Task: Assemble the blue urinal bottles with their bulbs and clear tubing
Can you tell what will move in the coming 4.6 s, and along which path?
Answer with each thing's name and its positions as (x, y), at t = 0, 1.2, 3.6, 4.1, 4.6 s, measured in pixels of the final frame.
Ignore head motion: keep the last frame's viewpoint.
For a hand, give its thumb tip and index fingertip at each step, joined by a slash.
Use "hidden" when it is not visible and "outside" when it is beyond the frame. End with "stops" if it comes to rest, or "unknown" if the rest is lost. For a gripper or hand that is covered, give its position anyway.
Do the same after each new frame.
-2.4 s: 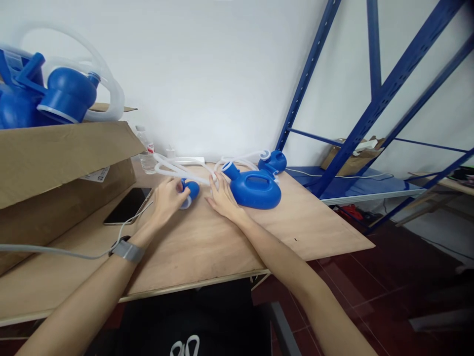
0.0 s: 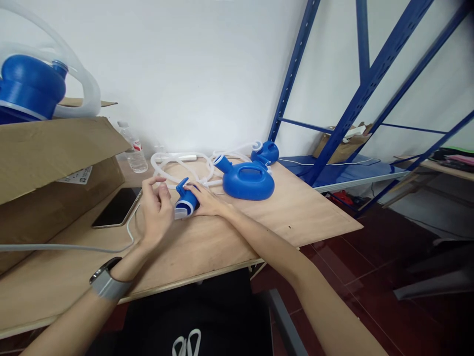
blue bulb cup with handle: (187, 200) (192, 191) (178, 174) (185, 179) (163, 170)
clear corrugated tubing with connector cap: (172, 175) (172, 175) (215, 185) (220, 182) (208, 177)
translucent white round lid: (179, 213) (156, 212) stops
white plastic rim ring: (184, 206) (188, 195) (166, 217) stops
left hand: (162, 184)/(165, 180) (194, 202)/(192, 208) (194, 172)/(171, 153) (202, 180)/(183, 158) (180, 162)/(153, 151)
right hand: (186, 217)/(181, 187) (191, 202)/(186, 182) unknown

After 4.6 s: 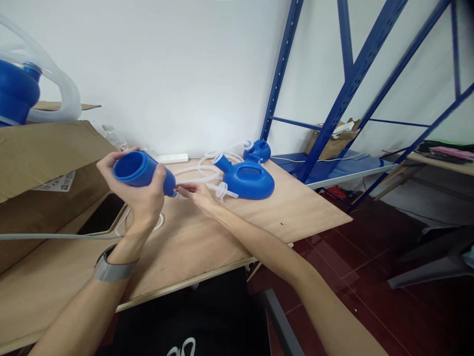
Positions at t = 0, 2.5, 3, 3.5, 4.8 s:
blue bulb cup with handle: (145, 173) (145, 177) (185, 188) (158, 185) (191, 202)
clear corrugated tubing with connector cap: (197, 178) hidden hidden (124, 180) (141, 202)
white plastic rim ring: (157, 221) (157, 221) (157, 221) (157, 221) (185, 174)
left hand: (163, 164)/(132, 154) (171, 167)/(128, 152) (201, 188)/(194, 170) (174, 189)/(167, 172) (199, 193)/(187, 166)

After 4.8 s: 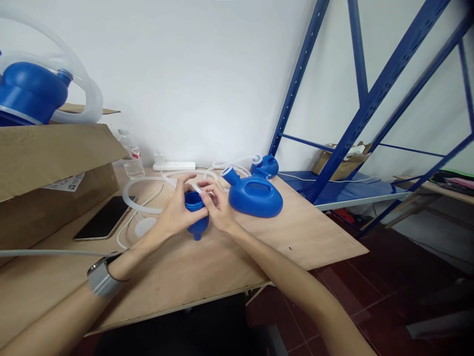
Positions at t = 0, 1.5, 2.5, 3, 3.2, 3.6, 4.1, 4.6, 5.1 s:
blue bulb cup with handle: (197, 215) (193, 205) (194, 202) (194, 199) (199, 195) (205, 191) (195, 202) stops
translucent white round lid: (145, 226) (145, 226) (145, 226) (145, 226) (145, 226) (153, 221) (169, 183) (183, 190) (183, 191)
white plastic rim ring: (195, 186) (194, 191) (196, 179) (194, 177) (199, 174) (204, 174) (188, 189) (185, 194) (187, 195)
left hand: (206, 206)/(197, 176) (204, 210)/(188, 184) (195, 203)/(185, 177) (191, 195)/(188, 176) (192, 193)/(192, 179) (163, 220)/(145, 221) (180, 188)/(173, 173) (194, 201)/(189, 182) (194, 197)/(193, 180)
right hand: (201, 192)/(200, 197) (184, 252)/(202, 178) (177, 229)/(206, 175) (184, 218)/(208, 177) (189, 208)/(211, 177) (192, 209)/(212, 174) (186, 223)/(203, 176) (185, 224)/(208, 176) (186, 222)/(214, 174)

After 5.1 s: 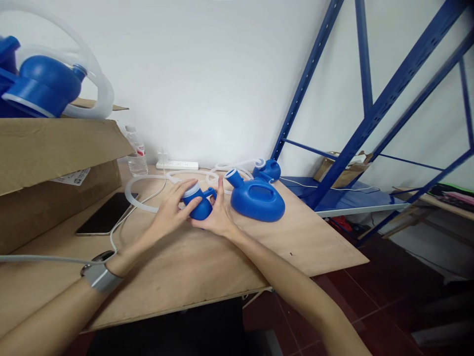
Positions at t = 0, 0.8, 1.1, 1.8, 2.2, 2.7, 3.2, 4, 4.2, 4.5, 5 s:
blue bulb cup with handle: (199, 204) (200, 211) (199, 211) (199, 211) (196, 208) (193, 207) (195, 208) (193, 209) (193, 209) (195, 208) (183, 194)
translucent white round lid: (191, 191) (189, 207) (188, 208) (189, 208) (186, 205) (184, 200) (185, 200) (183, 201) (184, 203) (188, 204) (166, 196)
left hand: (199, 197)/(198, 180) (200, 205)/(203, 198) (199, 205)/(204, 202) (199, 206)/(204, 202) (198, 202)/(198, 203) (200, 198)/(196, 200) (196, 196)/(196, 198) (197, 197)/(194, 198) (195, 197)/(194, 198) (195, 198)/(195, 198) (172, 178)/(172, 184)
right hand: (188, 222)/(219, 175) (211, 187)/(198, 188) (205, 193)/(196, 193) (206, 194)/(196, 192) (203, 196)/(197, 181) (200, 197)/(193, 188) (201, 198)/(193, 186) (199, 205)/(195, 185) (200, 206)/(194, 187) (198, 206)/(194, 187) (207, 194)/(206, 182)

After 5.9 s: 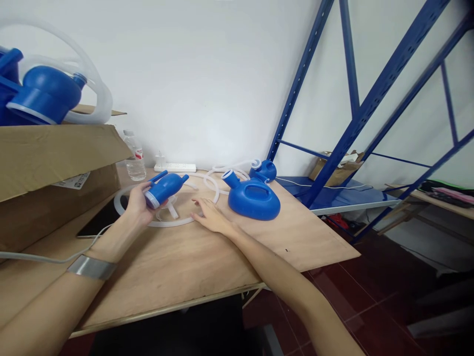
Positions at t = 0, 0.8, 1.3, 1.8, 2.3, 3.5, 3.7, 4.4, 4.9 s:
blue bulb cup with handle: (164, 189) (162, 181) (171, 184) (172, 195) (168, 196) (163, 192) stops
clear corrugated tubing with connector cap: (169, 223) (164, 222) (172, 223) (155, 224) (171, 222) (197, 227) (198, 225) (198, 231) (197, 227)
left hand: (153, 182)/(154, 183) (154, 180)/(155, 177) (163, 177)/(161, 179) (170, 187)/(162, 185) (160, 190)/(152, 179) (225, 179)/(227, 168) (226, 179)/(226, 169) (243, 176)/(228, 172) (247, 176)/(238, 175)
right hand: (191, 214)/(190, 200) (183, 189)/(190, 179) (216, 132)/(221, 130) (235, 141)/(230, 141) (219, 163)/(220, 152) (229, 164)/(224, 168) (233, 167)/(233, 170) (243, 187)/(241, 184) (246, 174)/(242, 182)

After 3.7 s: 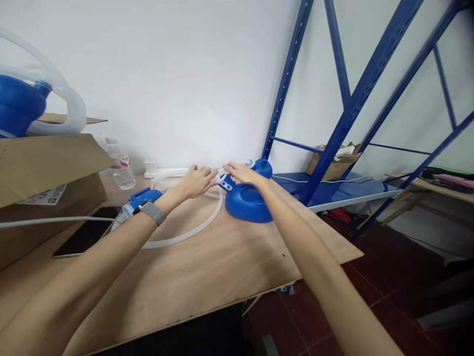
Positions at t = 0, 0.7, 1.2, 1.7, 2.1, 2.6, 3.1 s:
clear corrugated tubing with connector cap: (182, 236) (182, 246) (182, 241) (187, 252) (189, 249) stops
left hand: (217, 182)/(218, 172) (235, 178)/(220, 175) (239, 178)/(231, 177) (236, 174)/(231, 178) (236, 172)/(235, 174) (232, 175)/(232, 178) (236, 180)/(234, 180)
right hand: (223, 169)/(224, 172) (235, 189)/(234, 186) (238, 176)/(235, 184) (235, 183)/(234, 184) stops

